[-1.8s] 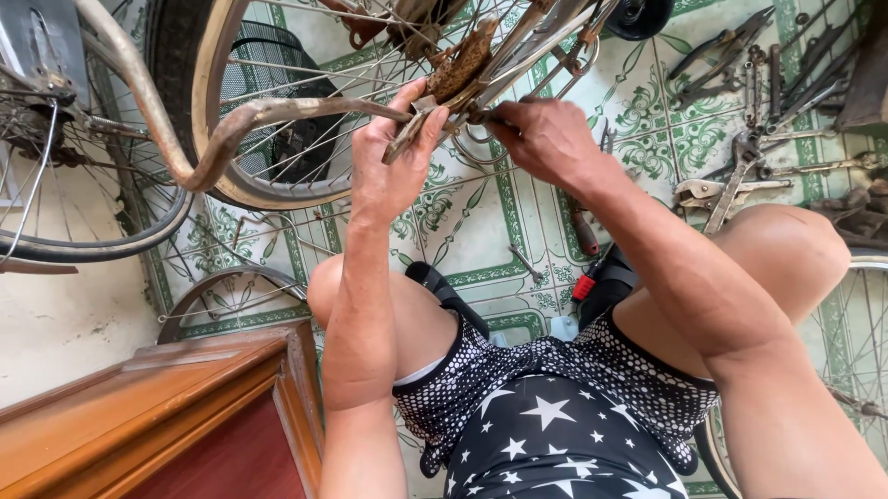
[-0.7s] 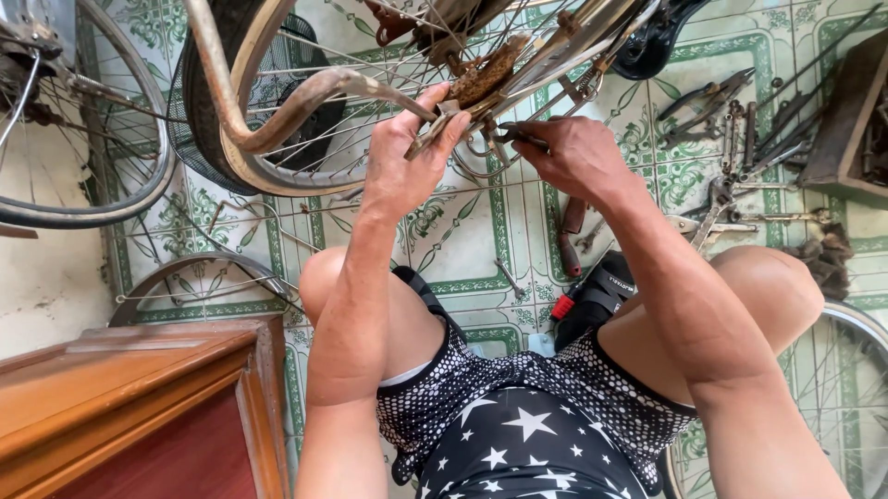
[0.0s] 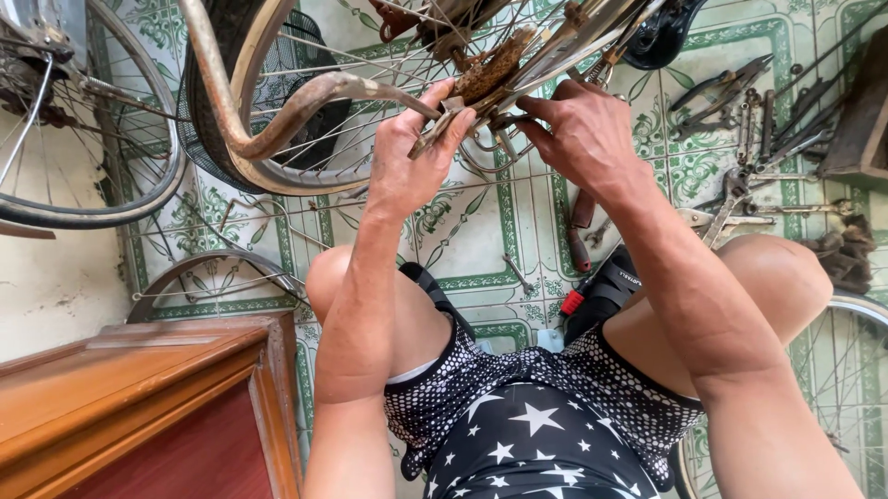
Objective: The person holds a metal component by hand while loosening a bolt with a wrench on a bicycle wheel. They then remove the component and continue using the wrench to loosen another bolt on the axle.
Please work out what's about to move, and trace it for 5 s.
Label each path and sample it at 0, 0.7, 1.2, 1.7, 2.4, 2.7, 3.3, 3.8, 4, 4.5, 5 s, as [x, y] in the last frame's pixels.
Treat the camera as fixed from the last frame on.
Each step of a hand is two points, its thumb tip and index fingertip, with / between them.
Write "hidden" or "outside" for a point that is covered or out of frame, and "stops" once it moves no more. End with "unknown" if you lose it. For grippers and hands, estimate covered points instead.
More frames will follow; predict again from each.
metal combination wrench: [530, 119] [530, 114] [516, 137] [516, 147] [535, 127] [536, 125] [526, 122] [525, 127] [529, 121] [540, 124] [529, 131]
right hand: [517, 128]/[519, 104] [507, 122]/[514, 110] [495, 140]/[497, 137] [494, 152]/[494, 157] [526, 136]/[527, 122] [523, 132]/[524, 116] [516, 128]/[518, 117] [507, 133]/[509, 126] [509, 127]/[513, 112] [524, 128]/[528, 109] [503, 138]/[504, 134]

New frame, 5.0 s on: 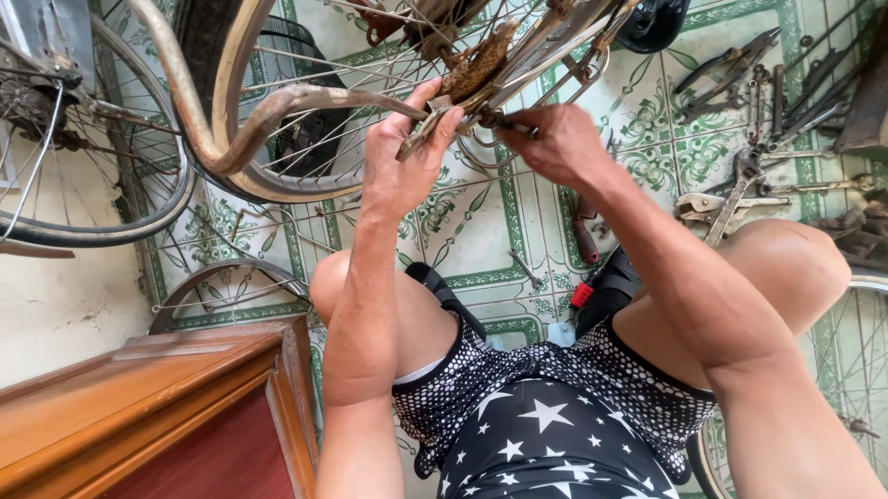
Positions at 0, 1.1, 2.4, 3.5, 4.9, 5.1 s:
right hand: [499, 136]/[500, 132] [502, 140]/[503, 136] [493, 140]/[493, 142] [513, 128]/[516, 119] [513, 129]/[511, 117] [504, 137]/[505, 131]

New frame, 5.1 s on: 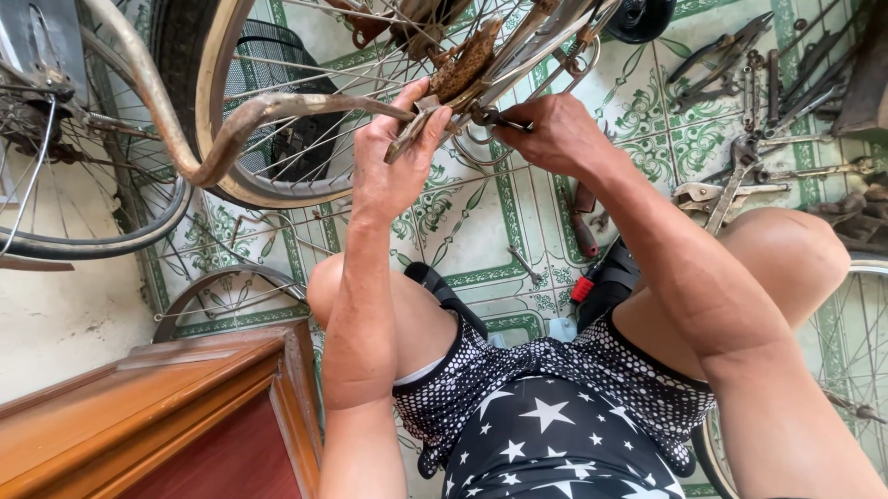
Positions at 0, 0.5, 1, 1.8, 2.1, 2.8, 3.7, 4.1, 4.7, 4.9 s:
metal combination wrench: [520, 125] [512, 129] [508, 131] [527, 118] [525, 128] [515, 122] [510, 131] [508, 120] [506, 113] [519, 122]
right hand: [498, 132]/[499, 126] [485, 131]/[484, 133] [485, 137]/[484, 137] [505, 123]/[504, 116] [503, 133]/[507, 132] [493, 129]/[496, 129] [485, 135]/[486, 134] [491, 123]/[500, 124] [490, 119]/[497, 111] [497, 127]/[500, 128]

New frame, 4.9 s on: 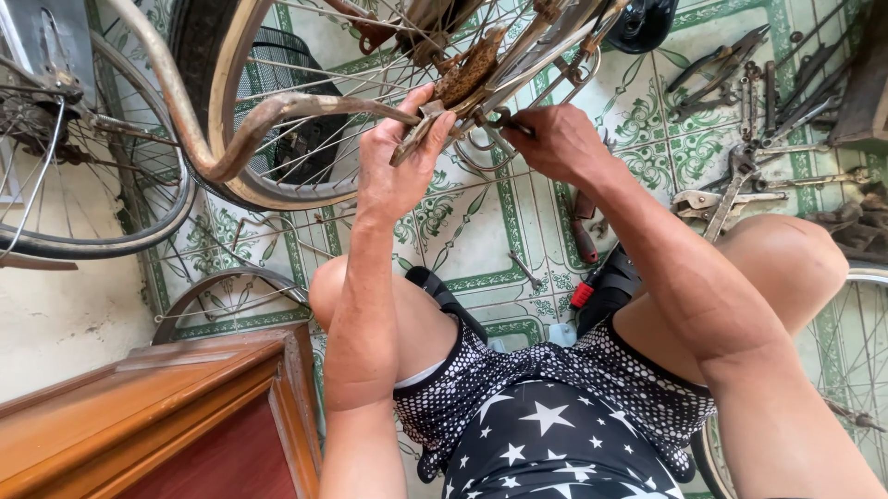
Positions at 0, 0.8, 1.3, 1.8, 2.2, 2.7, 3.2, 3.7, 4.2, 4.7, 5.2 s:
metal combination wrench: [526, 129] [507, 138] [507, 139] [510, 124] [503, 145] [507, 128] [511, 139] [523, 120] [516, 114] [500, 147] [510, 132]
right hand: [505, 133]/[507, 134] [487, 137]/[494, 142] [487, 140]/[499, 149] [495, 126]/[510, 125] [482, 146]/[497, 162] [491, 132]/[504, 139] [494, 140]/[500, 146] [513, 123]/[519, 122] [511, 121]/[523, 122] [480, 143]/[488, 151] [495, 133]/[504, 139]

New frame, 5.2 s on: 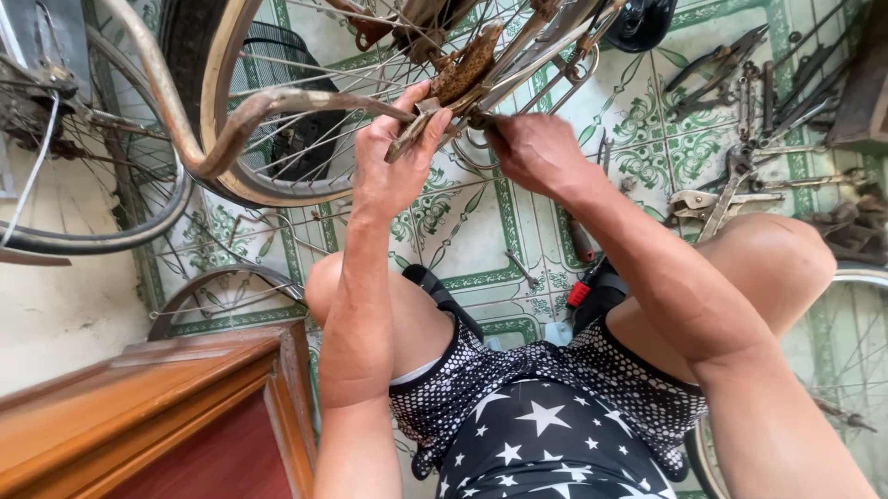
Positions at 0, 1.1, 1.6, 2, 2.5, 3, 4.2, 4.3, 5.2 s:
metal combination wrench: [504, 130] [492, 157] [498, 145] [503, 135] [496, 155] [459, 187] [482, 164] [492, 159] [511, 110]
right hand: [488, 131]/[498, 138] [472, 147]/[476, 156] [479, 142]/[492, 153] [478, 135]/[499, 150] [476, 148]/[490, 164] [453, 149]/[450, 170] [466, 147]/[475, 165] [473, 145]/[484, 165] [501, 116]/[502, 102]

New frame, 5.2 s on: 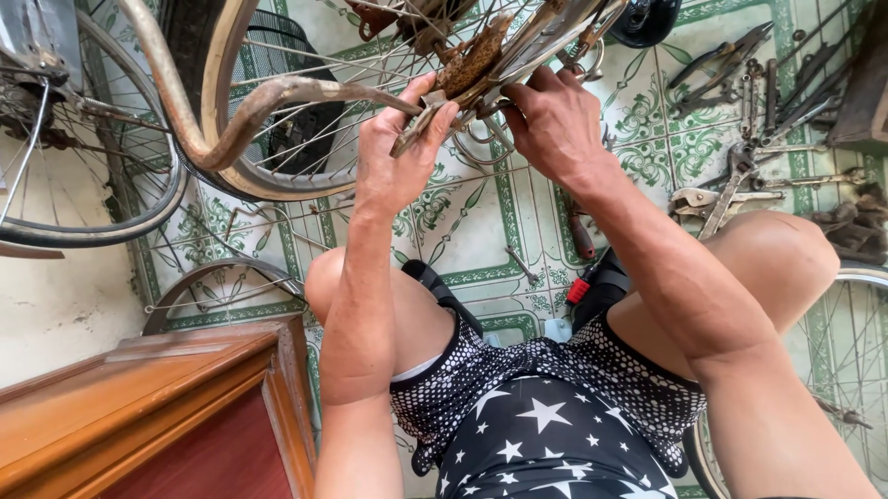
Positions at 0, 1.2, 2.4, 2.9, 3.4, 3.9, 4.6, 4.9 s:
metal combination wrench: [516, 104] [514, 98] [478, 160] [486, 155] [496, 140] [518, 129] [499, 136] [509, 114]
right hand: [506, 110]/[507, 96] [510, 103]/[514, 98] [464, 143]/[464, 157] [472, 143]/[481, 159] [488, 132]/[495, 136] [501, 129]/[511, 139] [482, 133]/[496, 150] [501, 118]/[515, 123]

